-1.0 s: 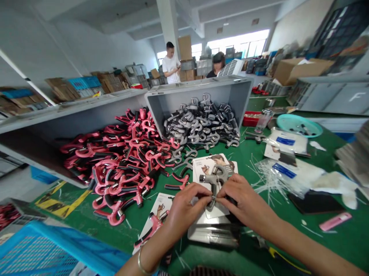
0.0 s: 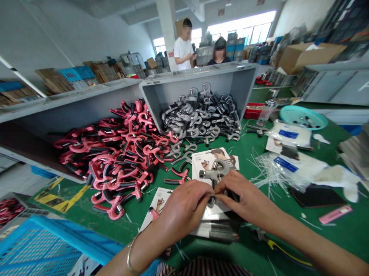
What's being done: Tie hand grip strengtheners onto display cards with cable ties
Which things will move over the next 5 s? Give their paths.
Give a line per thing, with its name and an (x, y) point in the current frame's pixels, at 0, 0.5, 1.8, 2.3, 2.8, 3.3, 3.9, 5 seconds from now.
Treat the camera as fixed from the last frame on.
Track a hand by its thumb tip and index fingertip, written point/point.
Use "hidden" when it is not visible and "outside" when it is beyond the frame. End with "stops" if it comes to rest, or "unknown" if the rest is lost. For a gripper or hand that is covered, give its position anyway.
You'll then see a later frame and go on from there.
grey hand grip strengthener: (216, 176) (217, 173) (202, 178) (217, 168) (220, 167) (219, 167) stops
printed display card: (212, 188) (211, 186) (201, 183) (215, 173) stops
yellow and black cutting pliers: (272, 244) (272, 244) (282, 203) (252, 200) (240, 172) (233, 168) (228, 174) (222, 178)
left hand: (208, 196)/(214, 196) (210, 196)/(212, 190) (186, 175)/(187, 174) (203, 168)/(200, 164) stops
right hand: (216, 195)/(216, 196) (217, 194)/(217, 193) (303, 212)/(278, 208) (286, 241)/(242, 212) (259, 169)/(230, 155) (249, 173)/(237, 166) (243, 169)/(222, 159) (235, 180)/(218, 168)

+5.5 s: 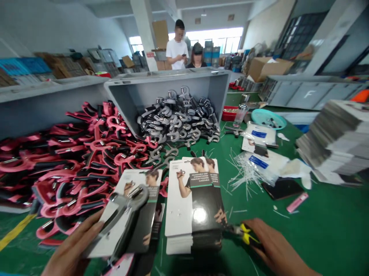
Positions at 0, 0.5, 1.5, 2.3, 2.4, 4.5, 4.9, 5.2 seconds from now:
grey hand grip strengthener: (165, 199) (128, 230) stops
printed display card: (167, 205) (133, 238) stops
yellow and black cutting pliers: (244, 232) (233, 239) stops
printed display card: (189, 196) (189, 196) (189, 196) (186, 193) (187, 190) (169, 197) stops
white cable tie: hidden (238, 179) hidden (221, 176) (205, 163) (165, 181) stops
right hand: (248, 237)/(240, 221) (240, 181)/(238, 182) (233, 241)/(228, 239) (221, 173)/(222, 176) (204, 164)/(206, 165) (166, 179)/(166, 181) (167, 179)/(167, 181) (167, 180)/(169, 182)

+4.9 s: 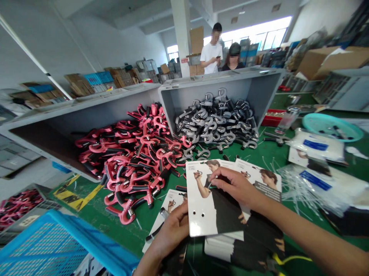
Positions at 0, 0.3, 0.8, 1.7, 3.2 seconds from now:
printed display card: (213, 198) (214, 197) (213, 192) (216, 183) (219, 187)
white cable tie: (211, 182) (212, 182) (213, 176) (218, 166) (218, 173)
left hand: (201, 219)/(204, 202) (201, 210)/(201, 194) (205, 193)/(204, 188) (207, 196)/(212, 189) (211, 197)/(212, 194)
right hand: (213, 180)/(211, 182) (213, 181)/(213, 183) (215, 177)/(216, 179) (222, 168)/(223, 170) (221, 172)/(220, 175)

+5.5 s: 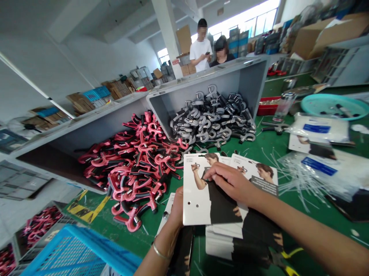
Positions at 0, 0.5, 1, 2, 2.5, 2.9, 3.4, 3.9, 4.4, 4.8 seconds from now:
printed display card: (210, 191) (207, 185) (205, 186) (233, 195) (232, 193) (226, 201) (223, 201) (224, 200) (214, 202) (214, 196)
white cable tie: hidden hidden hidden (288, 162) (298, 155) (244, 161) (222, 187) (249, 166) (209, 159) (197, 174)
right hand: (214, 175)/(207, 180) (217, 173)/(209, 178) (210, 178)/(210, 181) (291, 164)/(290, 166) (305, 155)/(298, 154) (250, 165)/(249, 165) (234, 188)/(230, 184) (234, 175)/(233, 176) (200, 168)/(202, 169) (195, 170)/(195, 172)

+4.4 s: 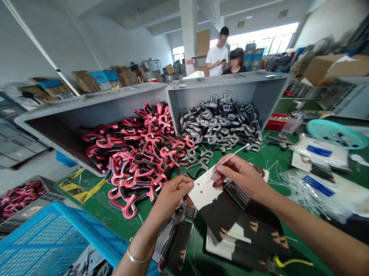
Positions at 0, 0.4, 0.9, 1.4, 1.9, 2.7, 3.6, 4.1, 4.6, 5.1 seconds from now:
printed display card: (226, 201) (224, 197) (224, 197) (223, 195) (223, 195) (223, 195) (234, 200) (242, 205) stops
white cable tie: (228, 159) (209, 172) (209, 174) (207, 174) hidden hidden hidden (242, 214) stops
grey hand grip strengthener: hidden hidden hidden hidden hidden (257, 147) (254, 145) (300, 141) (239, 174) (240, 191)
left hand: (198, 184)/(198, 187) (190, 174)/(195, 178) (199, 195)/(198, 195) (205, 187)/(205, 179) (204, 187)/(196, 177) (195, 181)/(196, 178) unknown
right hand: (219, 166)/(219, 167) (209, 168)/(207, 170) (207, 171)/(207, 173) (207, 175)/(207, 176) (205, 182)/(202, 180) (204, 182)/(204, 183) (255, 151)/(257, 147) (292, 136)/(294, 140) (253, 179)/(243, 165) (253, 209)/(246, 199)

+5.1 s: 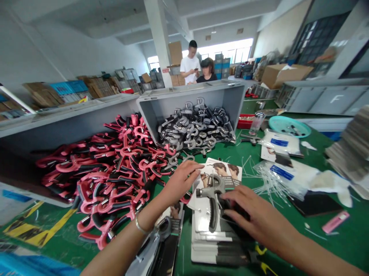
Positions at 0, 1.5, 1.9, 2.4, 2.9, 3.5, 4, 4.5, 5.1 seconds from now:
printed display card: (216, 209) (216, 209) (216, 209) (213, 197) (211, 205) (217, 206) stops
left hand: (203, 175)/(209, 172) (214, 186)/(217, 187) (213, 183)/(214, 186) (229, 230)/(226, 222) (201, 225)/(203, 221) (213, 215)/(214, 214) (215, 216)/(215, 215) (213, 213)/(210, 218) (218, 226)/(212, 208)
right hand: (227, 208)/(221, 199) (216, 195)/(219, 200) (215, 190)/(217, 195) (217, 187)/(215, 183) (218, 220)/(218, 223) (224, 211)/(227, 216) (220, 213)/(222, 216) (215, 215)/(217, 214) (219, 213)/(219, 214)

